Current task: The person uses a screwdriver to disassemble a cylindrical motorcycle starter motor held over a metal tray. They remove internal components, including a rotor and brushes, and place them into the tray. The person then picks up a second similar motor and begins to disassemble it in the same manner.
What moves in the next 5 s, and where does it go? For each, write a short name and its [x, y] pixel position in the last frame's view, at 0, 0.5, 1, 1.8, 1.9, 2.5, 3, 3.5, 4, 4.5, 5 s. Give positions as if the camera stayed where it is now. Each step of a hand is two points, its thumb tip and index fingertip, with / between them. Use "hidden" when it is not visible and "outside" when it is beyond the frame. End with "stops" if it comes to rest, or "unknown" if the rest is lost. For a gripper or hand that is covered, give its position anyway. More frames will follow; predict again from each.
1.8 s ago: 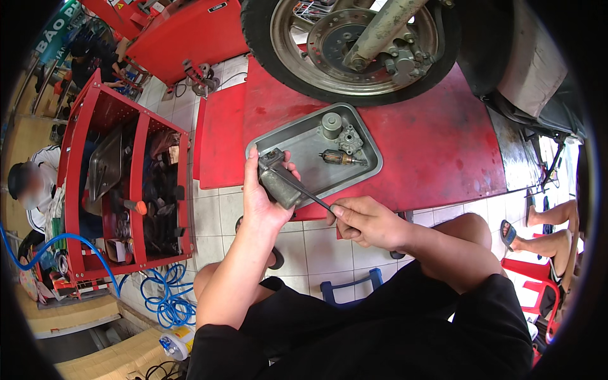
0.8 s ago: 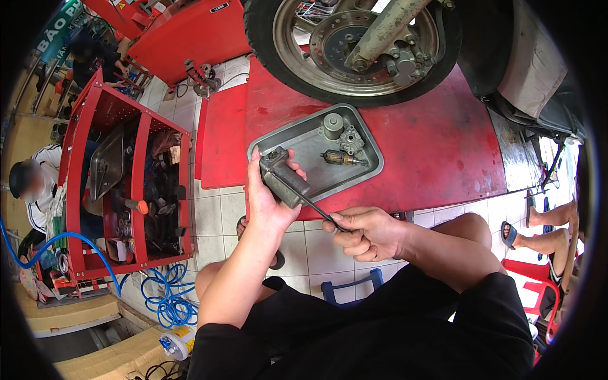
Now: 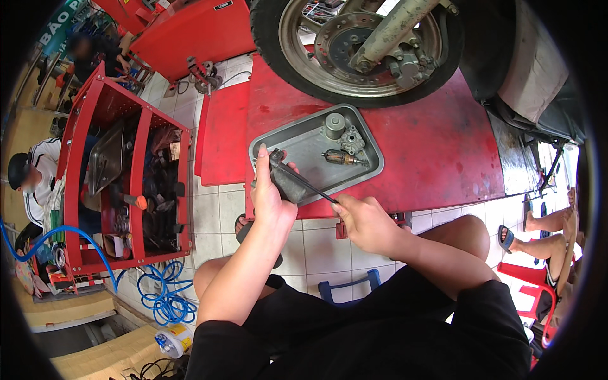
cylindrical grey starter motor: [287, 180] [290, 187] [290, 188] stops
long black screwdriver: [325, 196] [327, 214] [324, 222] [321, 222] [324, 226] [323, 223] [323, 228] [328, 222] [329, 224] stops
left hand: [260, 148]/[275, 153] [282, 151]/[285, 161] unknown
right hand: [340, 208]/[342, 212] [332, 244]/[336, 230] [331, 249]/[319, 231] [325, 246]/[311, 229] [328, 245]/[317, 231] [327, 239]/[318, 230] [325, 241]/[316, 228] [324, 233]/[320, 222] [322, 229]/[315, 218] [319, 230]/[315, 222] [319, 235]/[317, 228]

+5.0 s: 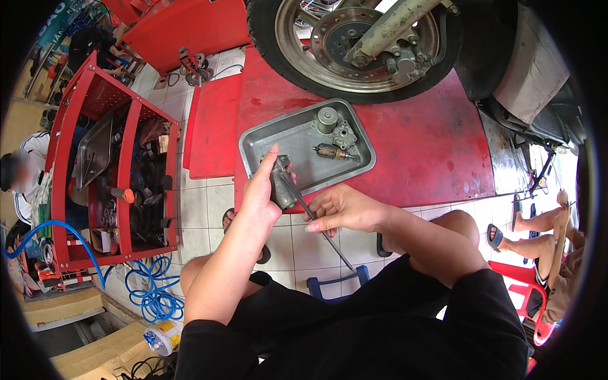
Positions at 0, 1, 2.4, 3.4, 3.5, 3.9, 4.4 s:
cylindrical grey starter motor: [281, 185] [286, 188] [258, 197] [248, 189] stops
long black screwdriver: [317, 221] [316, 224] [291, 224] [316, 235] [317, 235] [320, 208] [332, 175]
left hand: [274, 146]/[282, 160] [279, 148]/[288, 163] [252, 163]/[255, 174] [239, 154]/[245, 167] [238, 154]/[245, 166] [238, 152]/[246, 164] [234, 150]/[244, 160]
right hand: [311, 230]/[308, 223] [313, 230]/[303, 219] [283, 233]/[285, 221] [292, 223]/[298, 229] [294, 226]/[299, 232] [303, 204]/[303, 212] [324, 184]/[321, 182]

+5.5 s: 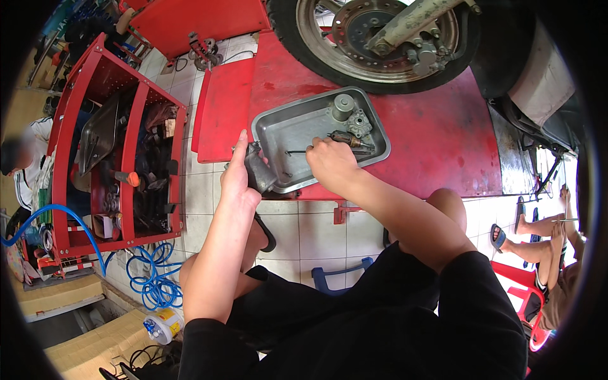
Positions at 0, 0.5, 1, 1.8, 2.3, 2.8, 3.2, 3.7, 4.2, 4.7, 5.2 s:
cylindrical grey starter motor: [258, 168] [259, 167] [267, 153] [320, 136] [296, 131] [299, 146] [300, 149] [299, 155] [305, 163] [305, 164] [295, 166]
long black screwdriver: [329, 152] [331, 173] [352, 178] [379, 175] [366, 182] [343, 182] [340, 186] [335, 183] [337, 201] [342, 200] [330, 202]
small dark screw: [289, 153] [287, 182] hidden hidden hidden hidden hidden hidden hidden hidden hidden
left hand: [243, 132]/[253, 144] [244, 130]/[253, 142] [233, 121]/[265, 126] [278, 109]/[320, 110] [261, 101]/[297, 108] [271, 111]/[298, 126] [275, 113]/[300, 127] [288, 122]/[287, 134] [300, 131]/[299, 144] [295, 130]/[301, 142] [285, 130]/[293, 146]
right hand: [320, 163]/[319, 161] [339, 182]/[333, 178] [340, 155]/[326, 159] [377, 170]/[363, 170] [369, 180]/[348, 177] [347, 182]/[330, 186] [343, 187]/[325, 194] [337, 194]/[326, 191] [335, 214]/[327, 200] [336, 212]/[327, 200] [329, 218]/[317, 198]

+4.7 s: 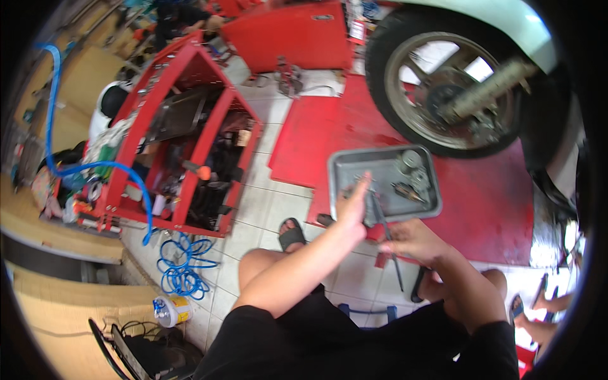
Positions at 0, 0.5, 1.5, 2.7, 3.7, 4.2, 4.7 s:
cylindrical grey starter motor: [366, 205] [357, 205] [348, 206] [355, 206] [355, 204] [354, 204] [351, 201]
long black screwdriver: [389, 242] [379, 242] [370, 247] [377, 245] [377, 247] [375, 245] [375, 241]
left hand: [364, 173]/[366, 185] [356, 172]/[359, 187] [344, 171]/[350, 187] [355, 173]/[357, 188] [354, 173]/[356, 187] [353, 173]/[354, 187] [348, 170]/[351, 184]
right hand: [383, 251]/[376, 241] [376, 255]/[368, 236] [364, 252]/[357, 239] [374, 256]/[365, 245] [372, 253]/[365, 246] stops

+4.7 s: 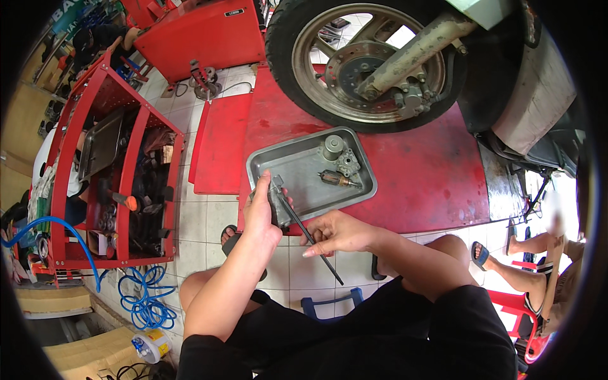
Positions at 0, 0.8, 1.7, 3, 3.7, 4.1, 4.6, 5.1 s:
cylindrical grey starter motor: [277, 202] [292, 201] [294, 203] [258, 197] [212, 194] [168, 226] [148, 244] [151, 249]
long black screwdriver: [312, 239] [336, 202] [334, 203] [311, 206] [321, 259] [320, 272] [280, 258] [282, 263]
left hand: [268, 171]/[275, 184] [303, 183]/[290, 186] [302, 185]/[292, 190] [238, 161]/[255, 171] [192, 169]/[208, 177] [147, 205]/[163, 205] [125, 225]/[141, 225] [126, 231]/[143, 231]
right hand: [308, 255]/[304, 246] [313, 208]/[313, 208] [310, 209]/[312, 209] [300, 219]/[303, 215] [320, 270]/[332, 263] [321, 284]/[327, 277] [280, 267]/[283, 262] [274, 264]/[279, 259]

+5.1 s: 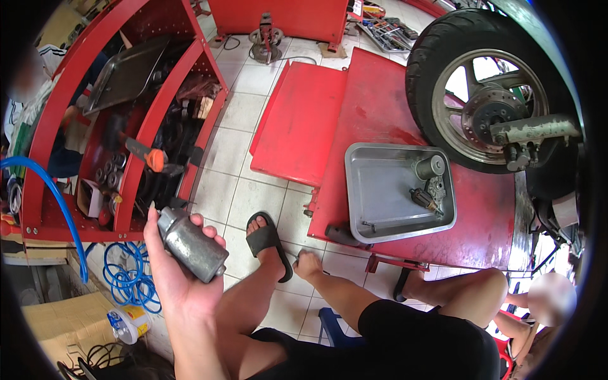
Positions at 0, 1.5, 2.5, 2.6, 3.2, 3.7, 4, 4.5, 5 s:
cylindrical grey starter motor: [193, 246] [350, 165] [411, 213] [409, 212] [400, 215] [399, 233] [388, 223] [420, 216] [428, 218]
long black screwdriver: [306, 262] [368, 201] [442, 222] [443, 221] [448, 239] [442, 248] [440, 244] [432, 247] [437, 229]
left hand: [149, 206]/[181, 212] [322, 117]/[338, 134] [432, 231]/[422, 172] [428, 231]/[418, 174] [424, 206]/[399, 179] [417, 216]/[397, 192] [363, 178]/[399, 181] [436, 231]/[414, 181] [449, 252]/[424, 175]
right hand: [297, 261]/[302, 257] [364, 215]/[368, 209] [442, 231]/[436, 213] [444, 230]/[438, 211] [446, 247]/[442, 235] [444, 250]/[428, 242] [438, 254]/[430, 240] [413, 259]/[413, 231] [409, 250]/[411, 231]

